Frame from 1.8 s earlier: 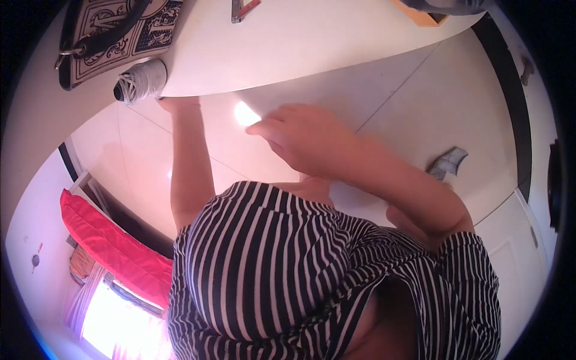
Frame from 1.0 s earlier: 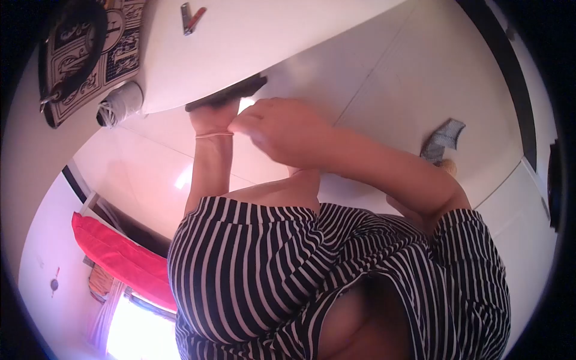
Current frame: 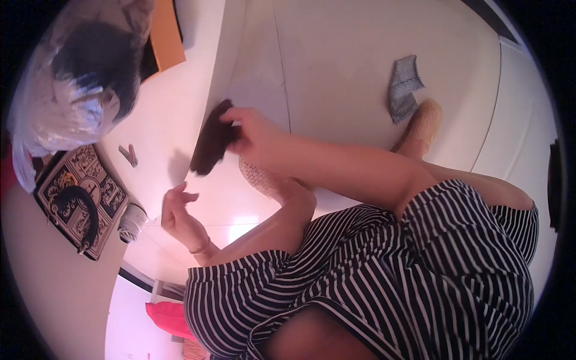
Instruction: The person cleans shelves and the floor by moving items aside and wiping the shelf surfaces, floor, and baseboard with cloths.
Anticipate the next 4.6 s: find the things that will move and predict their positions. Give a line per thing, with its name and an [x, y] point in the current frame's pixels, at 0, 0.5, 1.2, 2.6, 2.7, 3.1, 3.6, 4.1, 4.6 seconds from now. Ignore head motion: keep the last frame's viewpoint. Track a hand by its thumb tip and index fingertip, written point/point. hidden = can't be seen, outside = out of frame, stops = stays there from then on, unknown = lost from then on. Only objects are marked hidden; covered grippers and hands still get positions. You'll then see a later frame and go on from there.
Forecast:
dark brown cloth: [212, 138] outside outside outside outside [223, 103] outside hidden hidden
left hand: [174, 192]/[184, 186] [185, 105]/[183, 81] [178, 108]/[174, 84] [173, 111]/[171, 85] [173, 111]/[171, 84] [169, 112]/[168, 85] stops
right hand: [221, 112]/[218, 116] outside outside outside outside [220, 127]/[228, 102] outside unknown

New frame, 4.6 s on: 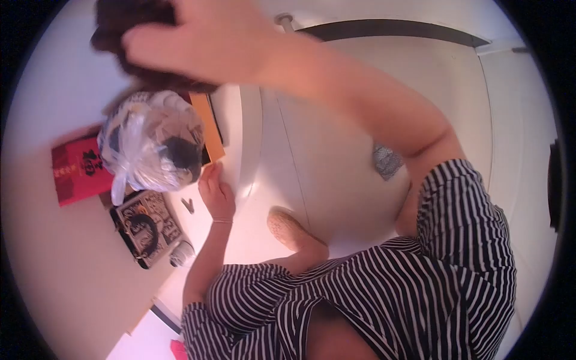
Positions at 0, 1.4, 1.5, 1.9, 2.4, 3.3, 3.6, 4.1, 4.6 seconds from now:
dark brown cloth: [140, 40] [485, 203] [482, 219] [506, 135] [496, 82] [492, 185] [473, 243] [465, 138] [465, 138]
left hand: [220, 182]/[219, 163] [226, 188]/[214, 161] [232, 187]/[215, 158] [240, 193]/[216, 160] [245, 190]/[219, 160] [234, 176]/[202, 155] [231, 176]/[199, 157] [236, 180]/[200, 157] [237, 181]/[202, 157]
right hand: [143, 55]/[145, 18] [476, 212]/[485, 205] [473, 225]/[482, 218] [500, 149]/[506, 136] [484, 86]/[493, 78] [480, 193]/[491, 186] [475, 235]/[477, 242] [475, 85]/[477, 84] [475, 79]/[476, 72]

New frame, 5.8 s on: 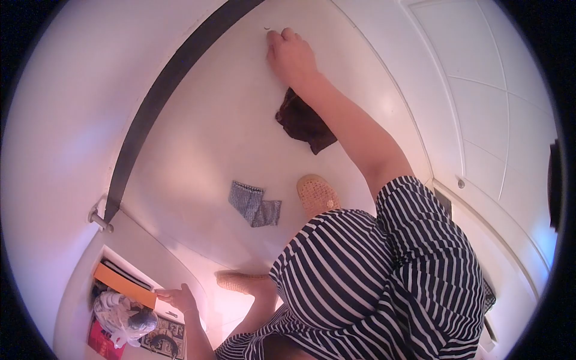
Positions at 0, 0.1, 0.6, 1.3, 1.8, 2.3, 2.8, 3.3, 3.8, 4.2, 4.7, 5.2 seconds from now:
dark brown cloth: [304, 121] [304, 121] [304, 121] [304, 121] [304, 121] [304, 121] [319, 114] [340, 43] [258, 101] [314, 39] [254, 156] [309, 100]
right hand: [273, 46]/[273, 35] [273, 45]/[273, 34] [272, 50]/[269, 36] [274, 48]/[273, 35] [275, 48]/[271, 32] [271, 54]/[268, 42] [302, 135]/[301, 111] [314, 40]/[337, 18] [243, 130]/[235, 94] [280, 41]/[298, 16] [241, 164]/[237, 148] [289, 125]/[282, 100]

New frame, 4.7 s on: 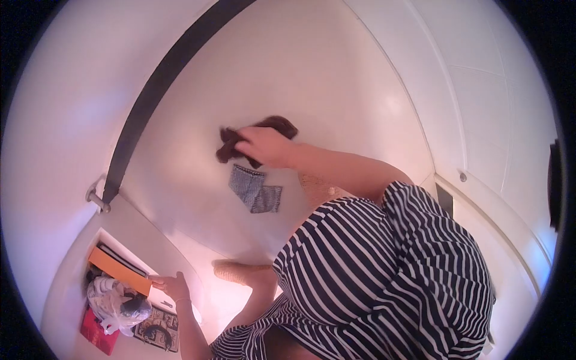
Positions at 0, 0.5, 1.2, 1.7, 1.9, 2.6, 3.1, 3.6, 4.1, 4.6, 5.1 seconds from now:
dark brown cloth: [254, 139] [314, 84] [398, 110] [406, 175] [391, 130] [191, 91] [290, 38] [182, 81] [217, 94] [250, 54] [278, 21]
left hand: [177, 274]/[147, 277] [175, 273]/[147, 276] [170, 269]/[142, 272] [171, 265]/[145, 271] [173, 269]/[147, 273] [174, 267]/[149, 273] [225, 231]/[202, 213] [250, 209]/[244, 198] [248, 194]/[228, 179] [245, 186]/[224, 171] [244, 187]/[226, 172]
right hand: [240, 148]/[236, 131] [291, 110]/[284, 84] [388, 113]/[397, 103] [419, 164]/[423, 172] [385, 122]/[397, 119] [183, 102]/[176, 81] [290, 45]/[288, 26] [199, 105]/[185, 86] [225, 68]/[226, 64] [273, 36]/[285, 29] outside

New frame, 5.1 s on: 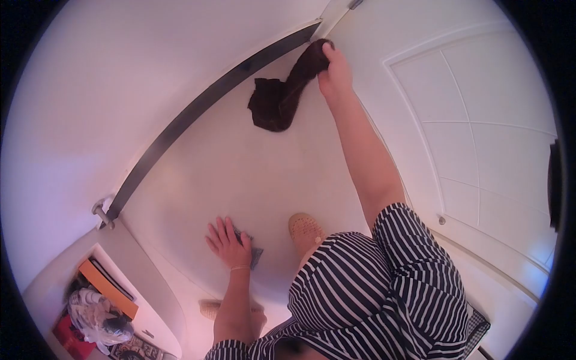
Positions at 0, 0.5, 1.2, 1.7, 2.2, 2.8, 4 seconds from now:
dark brown cloth: [284, 92] [290, 74] [281, 80] [267, 83] [223, 121] [170, 170] [139, 204]
right hand: [326, 44]/[321, 42] [313, 34]/[320, 23] [290, 42]/[291, 38] [226, 86]/[226, 82] [190, 133]/[186, 128] [135, 190]/[131, 187] [108, 234]/[103, 229]

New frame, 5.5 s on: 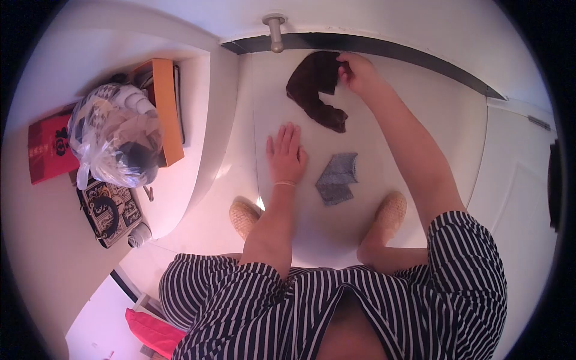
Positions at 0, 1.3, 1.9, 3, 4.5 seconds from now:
dark brown cloth: [313, 86] [291, 81] [301, 83] [280, 68] [400, 63]
right hand: [335, 54]/[337, 57] [226, 38]/[228, 52] [230, 38]/[231, 41] [297, 26]/[298, 31] [433, 64]/[433, 52]

